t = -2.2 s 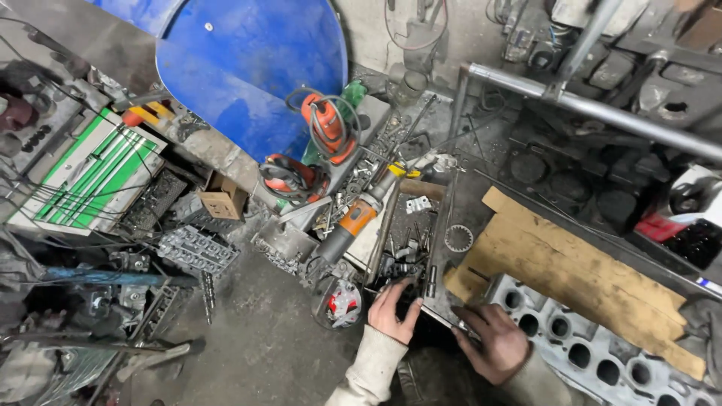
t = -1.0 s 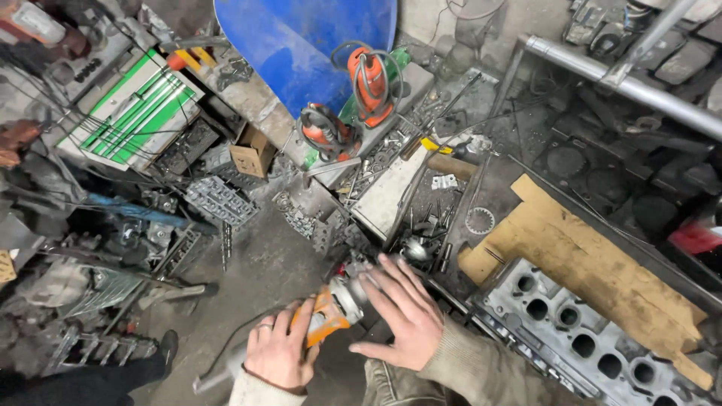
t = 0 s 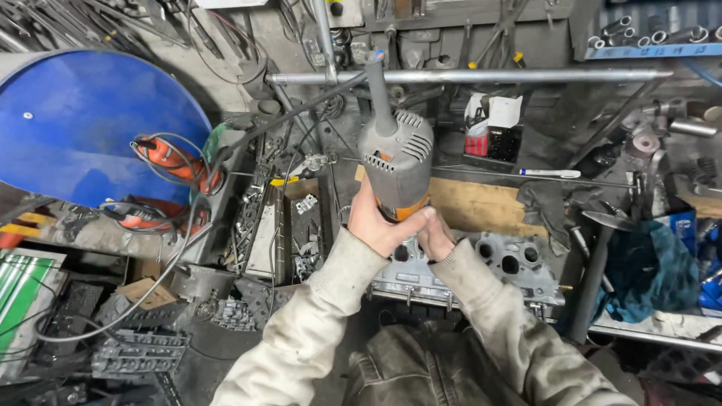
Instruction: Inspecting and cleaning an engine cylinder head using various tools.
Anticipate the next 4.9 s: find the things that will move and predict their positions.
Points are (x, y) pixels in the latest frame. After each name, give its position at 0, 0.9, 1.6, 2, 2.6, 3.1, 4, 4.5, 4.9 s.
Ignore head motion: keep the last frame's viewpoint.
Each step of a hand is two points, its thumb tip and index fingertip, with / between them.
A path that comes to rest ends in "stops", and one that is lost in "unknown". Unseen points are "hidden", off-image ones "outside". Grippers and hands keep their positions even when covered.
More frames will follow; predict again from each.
grey and orange angle grinder: (397, 169) (377, 165) (380, 185) (377, 183) (361, 181) (368, 201) (334, 229) (341, 229) (370, 224)
left hand: (428, 214)/(404, 170) (387, 200)/(363, 157) (397, 222)/(373, 174) (396, 225)/(367, 175) (380, 214)/(351, 177) (389, 235)/(362, 192) (354, 259)/(323, 215) (362, 264)/(333, 222) (393, 260)/(365, 211)
right hand: (437, 212)/(400, 188) (417, 199)/(397, 190) (428, 223)/(405, 202) (417, 213)/(398, 201) (404, 207)/(382, 195) (410, 231)/(393, 207) (382, 249)/(364, 231) (390, 253)/(372, 231) (415, 252)/(389, 227)

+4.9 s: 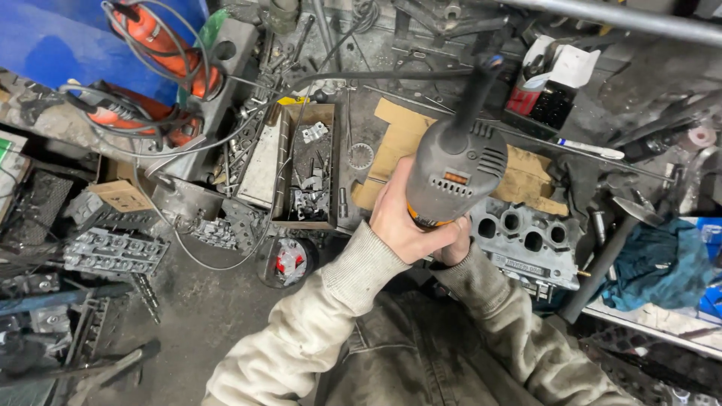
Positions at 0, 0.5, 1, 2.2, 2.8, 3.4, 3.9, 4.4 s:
grey and orange angle grinder: (451, 180) (471, 165) (460, 151) (478, 147) (493, 158) (512, 193) (522, 168) (502, 156)
left hand: (460, 226)/(435, 160) (479, 213)/(456, 145) (464, 203)/(439, 133) (485, 189)/(459, 131) (502, 203)/(476, 130) (519, 237)/(498, 166) (520, 216)/(492, 145) (515, 204)/(487, 145)
right hand: (466, 216)/(435, 180) (482, 205)/(455, 171) (465, 191)/(433, 152) (483, 190)/(454, 158) (500, 197)/(471, 164) (527, 213)/(485, 168) (510, 186)/(480, 162) (502, 190)/(482, 164)

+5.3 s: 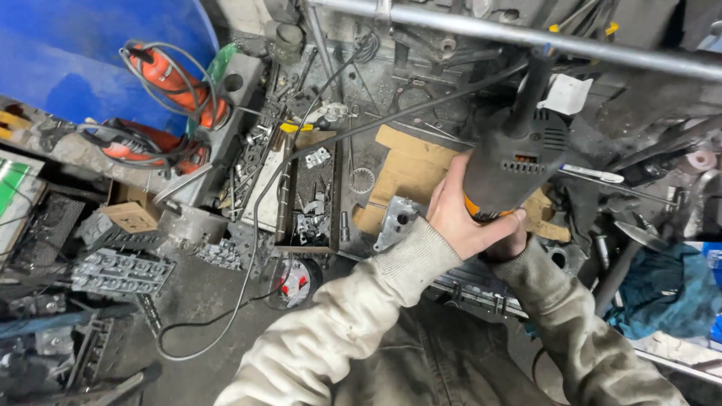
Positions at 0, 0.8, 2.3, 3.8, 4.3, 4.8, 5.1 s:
grey and orange angle grinder: (509, 164) (529, 160) (427, 135) (591, 180) (599, 224) (567, 253) (565, 242)
left hand: (519, 220)/(482, 151) (536, 202)/(505, 133) (437, 179)/(401, 123) (602, 235)/(580, 162) (602, 271)/(585, 190) (575, 299)/(568, 220) (583, 287)/(584, 210)
right hand: (498, 204)/(465, 183) (525, 184)/(480, 168) (453, 166)/(421, 148) (588, 224)/(541, 199) (584, 236)/(535, 206) (567, 275)/(531, 231) (586, 284)/(543, 238)

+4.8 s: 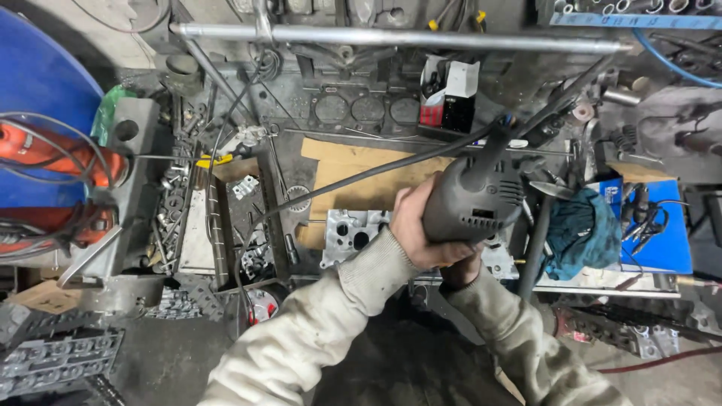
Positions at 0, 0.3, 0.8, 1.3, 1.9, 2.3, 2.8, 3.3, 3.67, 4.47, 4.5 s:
grey and orange angle grinder: (469, 205) (464, 196) (450, 204) (405, 199) (462, 174) (429, 156) (420, 159) (499, 176) (556, 181) (542, 157) (542, 155)
left hand: (470, 251)/(455, 176) (467, 241)/(463, 164) (447, 256)/(446, 177) (397, 248)/(382, 173) (437, 218)/(430, 141) (413, 199)/(403, 124) (401, 202)/(388, 128) (509, 221)/(490, 151) (574, 228)/(559, 159) (555, 205)/(514, 135) (555, 205)/(512, 134)
right hand: (478, 224)/(445, 189) (496, 229)/(458, 193) (479, 240)/(442, 199) (427, 224)/(398, 187) (460, 205)/(440, 183) (450, 192)/(415, 176) (434, 203)/(405, 190) (503, 210)/(459, 190) (542, 216)/(480, 203) (524, 193)/(460, 200) (533, 193)/(461, 200)

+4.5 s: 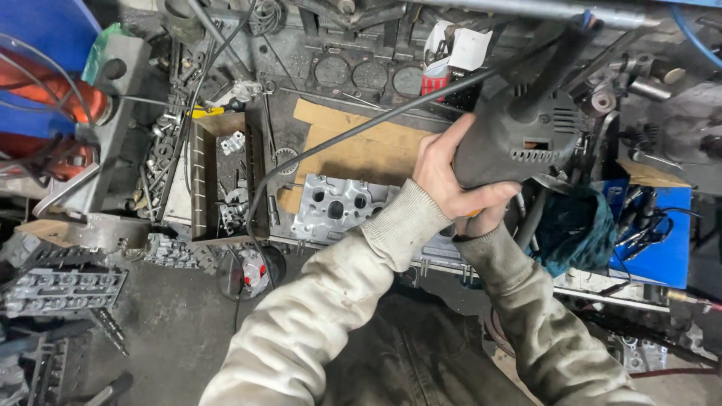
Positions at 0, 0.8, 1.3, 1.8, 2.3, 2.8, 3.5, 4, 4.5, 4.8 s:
grey and orange angle grinder: (513, 142) (518, 137) (455, 134) (461, 125) (528, 168) (489, 185) (452, 193) (584, 221) (540, 201) (579, 179)
left hand: (509, 195)/(477, 116) (519, 180)/(504, 116) (451, 174)/(437, 102) (456, 167)/(439, 102) (531, 219)/(522, 139) (504, 238)/(503, 152) (469, 251)/(471, 173) (600, 276)/(614, 191) (562, 247)/(574, 155) (598, 233)/(608, 146)
right hand: (506, 183)/(435, 184) (516, 177)/(448, 170) (469, 172)/(429, 150) (471, 171)/(424, 151) (528, 210)/(480, 170) (510, 218)/(478, 183) (483, 224)/(450, 189) (582, 256)/(544, 212) (544, 228)/(511, 185) (578, 222)/(542, 181)

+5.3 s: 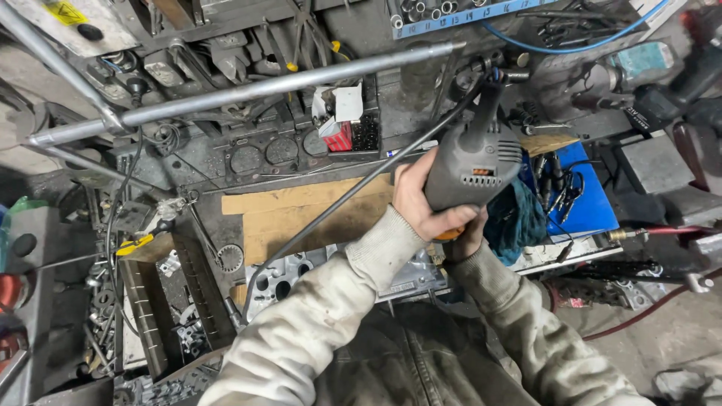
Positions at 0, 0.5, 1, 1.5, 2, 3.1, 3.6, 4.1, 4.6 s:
grey and orange angle grinder: (469, 175) (447, 165) (420, 162) (440, 177) (440, 191) (458, 210) (477, 226) (439, 240) (368, 229)
left hand: (471, 212)/(458, 145) (453, 202)/(438, 137) (424, 195)/(412, 130) (441, 215)/(429, 149) (433, 230)/(413, 154) (454, 250)/(439, 171) (473, 273)/(447, 184) (431, 293)/(402, 208) (353, 286)/(334, 218)
right hand: (489, 202)/(448, 177) (471, 191)/(439, 170) (450, 185)/(412, 165) (456, 202)/(425, 183) (461, 215)/(433, 188) (481, 223)/(445, 193) (485, 235)/(447, 196) (459, 254)/(440, 215) (401, 246)/(381, 213)

